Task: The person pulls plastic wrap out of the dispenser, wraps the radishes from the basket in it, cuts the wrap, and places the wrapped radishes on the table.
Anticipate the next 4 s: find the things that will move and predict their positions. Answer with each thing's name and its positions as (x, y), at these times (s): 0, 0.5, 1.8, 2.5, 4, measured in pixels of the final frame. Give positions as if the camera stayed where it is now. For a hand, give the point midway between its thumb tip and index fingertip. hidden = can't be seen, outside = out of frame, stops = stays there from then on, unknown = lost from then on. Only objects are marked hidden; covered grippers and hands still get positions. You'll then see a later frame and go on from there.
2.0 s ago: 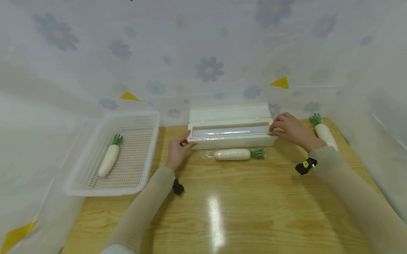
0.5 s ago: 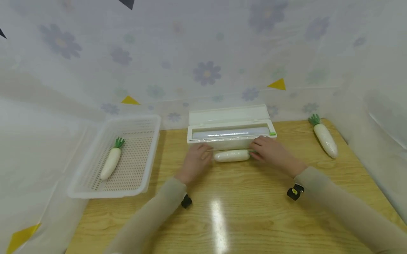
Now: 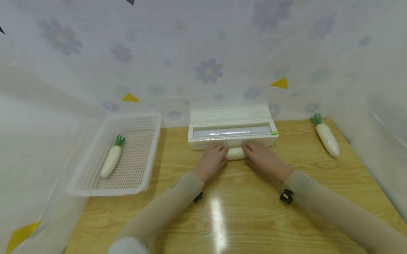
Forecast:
white radish with green leaves: (236, 153) (235, 153) (237, 171) (236, 174) (234, 163)
clear plastic wrap sheet: (234, 152) (234, 152) (232, 165) (233, 171) (232, 163)
left hand: (229, 155) (228, 152) (227, 170) (227, 175) (223, 164)
right hand: (246, 153) (245, 152) (246, 170) (246, 175) (245, 164)

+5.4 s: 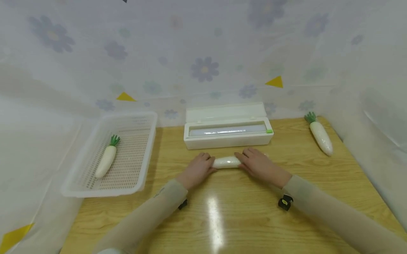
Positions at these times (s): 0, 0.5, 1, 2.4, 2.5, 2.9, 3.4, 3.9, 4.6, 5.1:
left hand: (218, 165) (217, 165) (218, 168) (223, 166) (223, 165) (215, 166) (209, 167) (210, 168) (218, 163) (219, 162)
right hand: (239, 160) (241, 161) (243, 167) (240, 164) stops

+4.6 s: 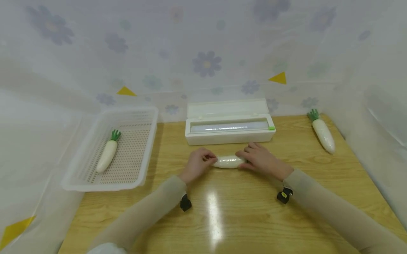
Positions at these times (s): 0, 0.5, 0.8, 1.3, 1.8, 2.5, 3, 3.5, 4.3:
right hand: (239, 161) (239, 162) (239, 162) (239, 162) (244, 159) (260, 160) (261, 160) (259, 159) (256, 153)

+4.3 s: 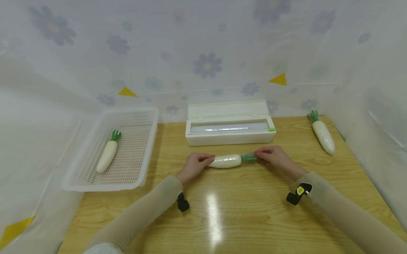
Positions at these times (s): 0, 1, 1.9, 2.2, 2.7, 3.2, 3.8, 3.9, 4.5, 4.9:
white radish with green leaves: (230, 161) (231, 162) (233, 168) (234, 169) (234, 170) (236, 174) (239, 174) (239, 174) (241, 174) (253, 170)
clear plastic wrap sheet: (230, 161) (231, 162) (233, 168) (234, 169) (234, 170) (236, 174) (239, 174) (239, 174) (241, 174) (253, 170)
left hand: (217, 158) (220, 163) (225, 173) (225, 175) (228, 176) (233, 176) (240, 176) (239, 176) (227, 174) (216, 170)
right hand: (256, 154) (255, 154) (257, 159) (261, 164) (256, 169) (246, 169) (243, 171) (242, 171) (244, 174) (256, 168)

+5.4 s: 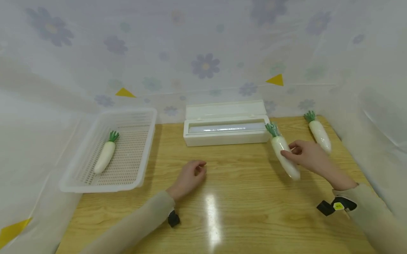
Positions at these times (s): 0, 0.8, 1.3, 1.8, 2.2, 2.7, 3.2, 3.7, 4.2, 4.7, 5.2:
white radish with green leaves: (283, 152) (302, 135) (301, 133) stops
clear plastic wrap sheet: (283, 152) (302, 135) (301, 133) stops
left hand: (208, 167) (203, 168) (203, 168) (204, 167) (202, 150) (196, 132) (195, 132) (194, 128) (195, 126) (197, 132) (197, 130)
right hand: (287, 151) (305, 137) (304, 136) (305, 136) (294, 120) (265, 129) (263, 130) (260, 128) (261, 125) (261, 129) (262, 129)

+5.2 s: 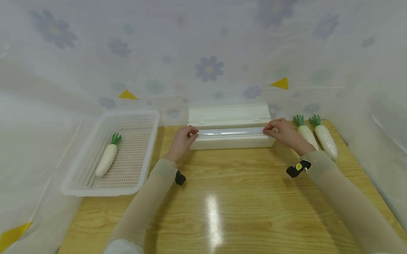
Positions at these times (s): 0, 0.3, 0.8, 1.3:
left hand: (200, 133) (199, 133) (197, 127) (195, 119)
right hand: (266, 133) (266, 130) (269, 123) (272, 116)

